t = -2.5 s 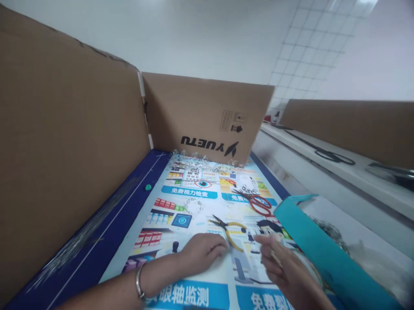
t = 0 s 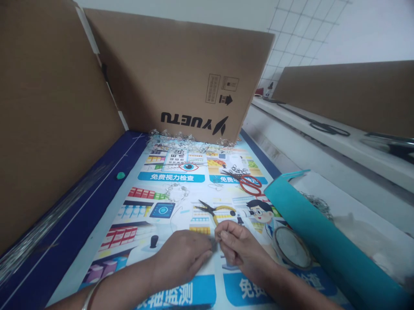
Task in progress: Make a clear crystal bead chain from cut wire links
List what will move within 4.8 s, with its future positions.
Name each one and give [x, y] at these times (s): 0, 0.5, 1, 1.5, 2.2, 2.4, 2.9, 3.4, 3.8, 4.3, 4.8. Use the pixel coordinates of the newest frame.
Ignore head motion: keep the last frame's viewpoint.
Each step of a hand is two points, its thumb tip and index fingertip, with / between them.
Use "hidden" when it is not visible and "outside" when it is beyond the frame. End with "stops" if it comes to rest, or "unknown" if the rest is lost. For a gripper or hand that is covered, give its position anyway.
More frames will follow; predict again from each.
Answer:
left hand: [209, 252]/[206, 259] [209, 252]/[210, 239] [205, 241]/[210, 237] [204, 238]/[213, 240] [207, 243]/[209, 249] [210, 244]/[210, 251] [209, 244]/[212, 251] [210, 244]/[212, 252] [211, 245]/[213, 251] [210, 245]/[212, 253] [207, 248]/[210, 244]
right hand: [222, 232]/[219, 237] [212, 249]/[205, 252] [217, 243]/[212, 245] [226, 230]/[215, 227] [223, 230]/[221, 238] [223, 228]/[221, 241] [221, 230]/[220, 241] [221, 231]/[219, 239] [221, 231]/[218, 239] [222, 233]/[217, 237] [219, 236]/[219, 241]

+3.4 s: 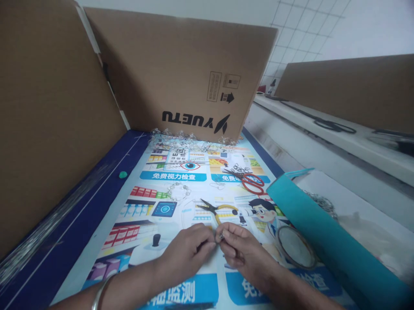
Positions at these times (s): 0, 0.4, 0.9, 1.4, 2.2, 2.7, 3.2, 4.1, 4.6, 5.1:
wire strand with clear crystal beads: [217, 239] [216, 240] [216, 241] [215, 242] [212, 237] [215, 239] [215, 240] [214, 243] [206, 244] [205, 245]
left hand: [212, 243]/[214, 251] [213, 244]/[215, 250] [212, 244]/[214, 252] [208, 247]/[212, 243] [211, 237]/[215, 239] [208, 243]/[211, 243] [210, 246]/[213, 248] [212, 246]/[211, 248] [209, 244]/[207, 245] [208, 246]/[208, 245]
right hand: [223, 230]/[221, 238] [223, 231]/[220, 238] [224, 232]/[219, 236] [221, 235]/[221, 240] [226, 223]/[225, 241] [225, 230]/[221, 232] [224, 231]/[220, 235] [217, 239]/[218, 243] [220, 254]/[217, 245] [213, 245]/[217, 251]

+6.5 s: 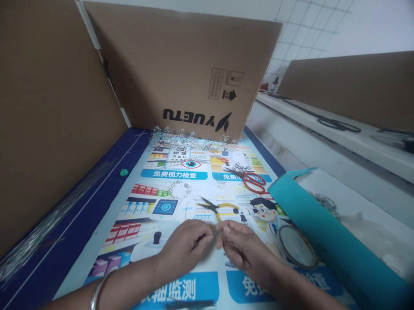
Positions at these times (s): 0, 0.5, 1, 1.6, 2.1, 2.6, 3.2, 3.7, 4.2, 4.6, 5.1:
wire strand with clear crystal beads: [213, 237] [213, 235] [214, 237] [215, 240] [213, 242] [215, 245] [215, 240] [208, 237] [212, 235] [216, 238] [217, 239]
left hand: [209, 236]/[211, 244] [209, 235]/[211, 242] [212, 241]/[214, 247] [213, 243]/[214, 250] [208, 243]/[212, 247] [214, 247]/[211, 250] [212, 239]/[213, 247] [209, 235]/[212, 241] [210, 236]/[211, 243] [213, 241]/[216, 247] [213, 243]/[218, 247]
right hand: [224, 226]/[221, 234] [224, 231]/[219, 233] [224, 229]/[219, 234] [222, 232]/[220, 239] [215, 241]/[220, 243] [220, 239]/[225, 248] [223, 230]/[226, 241] [227, 237]/[223, 232] [226, 226]/[219, 233] [224, 231]/[222, 235] [223, 229]/[222, 238]

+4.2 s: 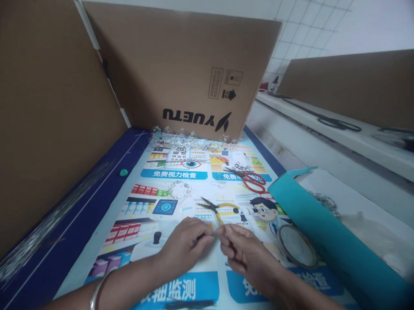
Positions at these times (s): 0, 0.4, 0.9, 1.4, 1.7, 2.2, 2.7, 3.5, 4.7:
wire strand with clear crystal beads: [212, 235] [216, 238] [217, 239] [217, 239] [216, 238] [216, 238] [215, 240] [213, 244] [210, 237]
left hand: [210, 236]/[211, 243] [213, 241]/[216, 247] [213, 243]/[218, 247] [212, 244]/[214, 250] [212, 243]/[214, 249] [212, 241]/[211, 250] [212, 241]/[210, 251] [216, 249]/[213, 247] [209, 237]/[210, 244]
right hand: [226, 226]/[219, 233] [224, 231]/[222, 235] [222, 229]/[222, 237] [222, 230]/[221, 238] [221, 230]/[220, 238] [223, 229]/[220, 236] [221, 233]/[217, 238] [217, 242]/[221, 249] [227, 223]/[222, 234]

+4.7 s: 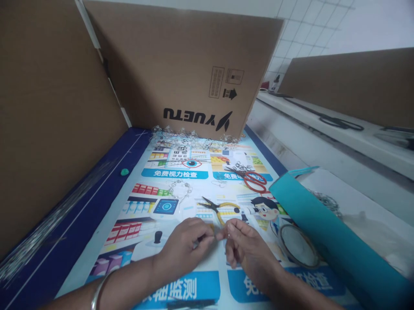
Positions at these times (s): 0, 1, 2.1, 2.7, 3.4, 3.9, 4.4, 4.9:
wire strand with clear crystal beads: [211, 237] [214, 237] [216, 237] [215, 238] [216, 239] [214, 242] [209, 238] [197, 242]
left hand: [211, 237]/[211, 243] [212, 239]/[216, 247] [214, 241]/[216, 249] [212, 240]/[213, 248] [210, 241]/[212, 245] [213, 248]/[210, 246] [205, 244]/[209, 248] [192, 215]/[198, 206]
right hand: [228, 223]/[223, 233] [224, 231]/[214, 229] [224, 232]/[223, 235] [222, 232]/[219, 232] [218, 243]/[219, 239] [220, 241]/[220, 247] [226, 228]/[223, 234] [228, 221]/[224, 233]

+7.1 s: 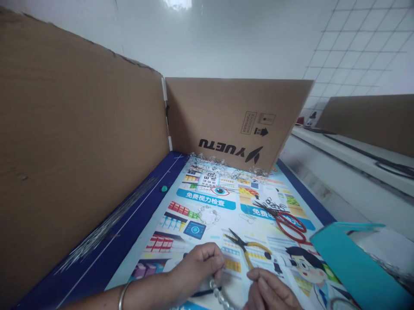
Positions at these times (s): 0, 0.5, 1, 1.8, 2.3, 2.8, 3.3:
wire strand with clear crystal beads: [219, 296] [219, 294] [221, 295] [220, 298] [224, 308] [220, 301] [217, 294]
left hand: [228, 258]/[221, 269] [217, 245]/[215, 259] [225, 254]/[218, 269] [224, 264]/[218, 263] [222, 270]/[223, 269] [219, 262]/[222, 271] [215, 252]/[216, 260]

